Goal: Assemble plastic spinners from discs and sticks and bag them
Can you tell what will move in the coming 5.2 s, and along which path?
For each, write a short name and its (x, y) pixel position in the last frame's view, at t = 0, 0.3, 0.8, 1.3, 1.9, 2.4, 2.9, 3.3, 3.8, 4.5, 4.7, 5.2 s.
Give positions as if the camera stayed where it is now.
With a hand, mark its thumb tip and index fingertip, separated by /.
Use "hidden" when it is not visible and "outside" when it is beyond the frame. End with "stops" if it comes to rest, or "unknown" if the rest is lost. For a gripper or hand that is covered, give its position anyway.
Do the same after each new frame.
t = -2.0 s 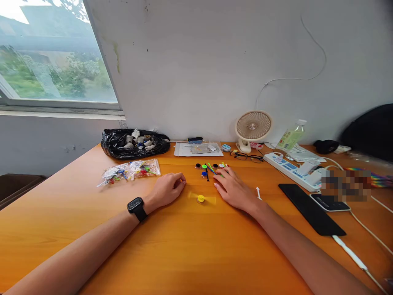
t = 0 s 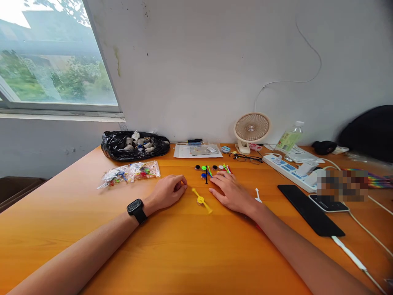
yellow spinner: (200, 200) (200, 200) (200, 200) (200, 200) (200, 200) (200, 200) (200, 200) (200, 200) (200, 200) (215, 214) (217, 216) hidden
blue plastic stick: hidden hidden hidden (228, 177) (222, 176) (219, 177) (221, 175) (220, 176) (219, 177) (228, 165) (222, 165) (216, 176)
left hand: (186, 186)/(185, 187) (185, 186)/(185, 187) (185, 186)/(186, 187) (185, 186)/(186, 188) (185, 186)/(186, 187) (185, 186)/(185, 187) (185, 186)/(186, 187) (185, 186)/(186, 187) (185, 186)/(186, 187) (208, 219)/(216, 204) (211, 242)/(218, 225) (212, 247)/(225, 217)
right hand: (211, 188)/(208, 182) (216, 180)/(213, 178) (223, 177)/(212, 174) (225, 172)/(218, 171) (224, 173)/(219, 169) (223, 171)/(219, 164) (223, 172)/(218, 160) (222, 173)/(217, 162) (220, 175)/(216, 163) (229, 168)/(224, 167) (226, 170)/(219, 165) (221, 177)/(215, 177)

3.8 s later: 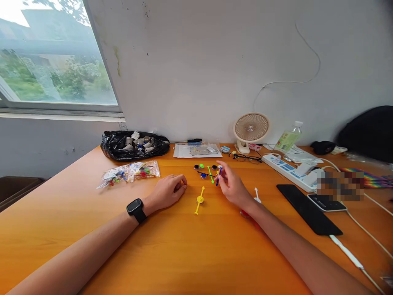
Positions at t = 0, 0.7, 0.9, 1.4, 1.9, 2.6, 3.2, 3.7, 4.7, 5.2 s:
yellow spinner: (200, 199) (215, 214) (216, 215) hidden hidden (236, 189) stops
blue plastic stick: (219, 176) (227, 164) (221, 165) (215, 175) (219, 180) (209, 182) (201, 189) (200, 193) (198, 197) (197, 199)
blue plastic disc: (203, 175) (203, 175) (203, 175) (203, 175) (203, 175) (201, 192) (201, 194) (201, 196) (199, 199) (198, 200)
left hand: (185, 186)/(185, 187) (208, 218)/(215, 203) (211, 241)/(217, 224) (212, 246)/(224, 216) (207, 227)/(217, 214) (201, 208)/(201, 184) (199, 200)/(201, 181) (201, 202)/(205, 193) (198, 201)/(200, 200) (200, 207)/(201, 199)
right hand: (219, 175)/(215, 162) (228, 167)/(224, 167) (226, 170)/(218, 165) (220, 176)/(214, 176) (217, 179)/(211, 180) (211, 184)/(211, 185) (204, 189)/(203, 191) (203, 193)/(203, 195) (203, 197)/(202, 200) (203, 192)/(201, 186)

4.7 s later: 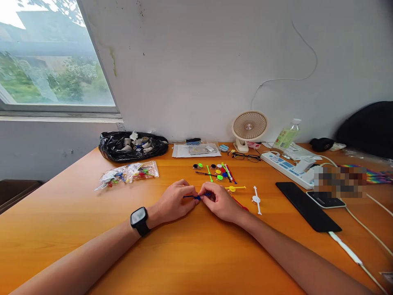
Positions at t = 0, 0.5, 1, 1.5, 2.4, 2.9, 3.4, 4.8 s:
blue plastic stick: (197, 197) (196, 198) (193, 216) (193, 208) (201, 193) (203, 198) stops
blue plastic disc: (198, 198) (197, 199) (189, 215) (193, 208) (201, 194) (203, 199) stops
left hand: (197, 201)/(199, 199) (199, 206)/(200, 198) (194, 198)/(198, 185) (195, 200)/(199, 197) (195, 194)/(200, 186) (193, 189)/(198, 185) (185, 180)/(187, 182) (187, 184)/(189, 185)
right hand: (202, 197)/(201, 200) (202, 192)/(200, 185) (198, 200)/(198, 196) (199, 206)/(198, 206) (205, 189)/(205, 185) (214, 175)/(213, 179) (218, 180)/(207, 177) (218, 175)/(211, 173)

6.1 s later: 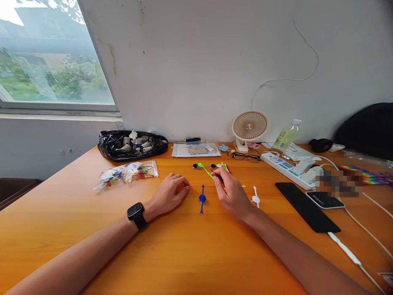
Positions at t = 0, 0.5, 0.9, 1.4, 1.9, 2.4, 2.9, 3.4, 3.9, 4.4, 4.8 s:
blue plastic stick: (203, 198) (201, 198) (207, 207) (220, 201) (235, 195) stops
blue plastic disc: (203, 198) (203, 198) (207, 198) (217, 198) (233, 198) stops
black plastic stick: (218, 176) (202, 188) (213, 205) (212, 200) (189, 196) (206, 171) (200, 174) stops
right hand: (215, 176)/(210, 175) (209, 189)/(206, 192) (215, 199)/(218, 202) (214, 188)/(215, 195) (194, 200)/(194, 207) (209, 182)/(203, 185) (199, 192)/(195, 178) (200, 188)/(198, 175) (200, 187)/(198, 176) (201, 186)/(199, 174) (203, 183)/(200, 180)

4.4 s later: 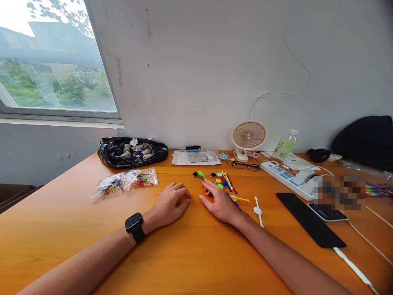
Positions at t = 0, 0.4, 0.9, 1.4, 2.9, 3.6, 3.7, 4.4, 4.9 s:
black plastic stick: (202, 179) (201, 182) (204, 198) (195, 209) (197, 207) (196, 211) (198, 210) (198, 210) (205, 196)
black plastic disc: (195, 174) (195, 174) (196, 202) (198, 208) (196, 210) (198, 210) (198, 210) (198, 210) hidden
left hand: (188, 200)/(191, 200) (188, 198)/(191, 195) (192, 204)/(194, 201) (199, 216)/(199, 208) (192, 208)/(194, 210) (187, 189)/(188, 200) stops
right hand: (201, 196)/(199, 182) (203, 192)/(201, 189) (209, 186)/(222, 198) (199, 201)/(209, 208) (200, 204)/(192, 203) (198, 209)/(194, 202) (205, 200)/(199, 195) (210, 191)/(209, 199) (193, 224)/(199, 224)

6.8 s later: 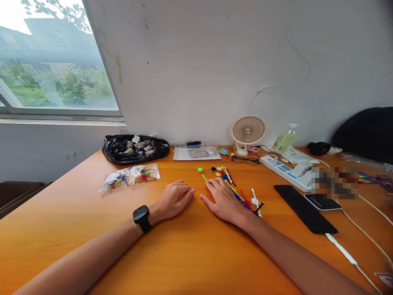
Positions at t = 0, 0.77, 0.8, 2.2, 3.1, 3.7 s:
green plastic stick: (205, 178) (214, 175) (213, 177) (205, 169) (206, 191) (196, 196)
green plastic disc: (200, 170) (200, 170) (200, 170) (198, 171) (197, 195) (198, 199)
right hand: (202, 195)/(203, 187) (217, 178)/(207, 175) (218, 177)/(208, 174) (211, 183)/(205, 173) (211, 179)/(223, 194) (201, 189)/(204, 199)

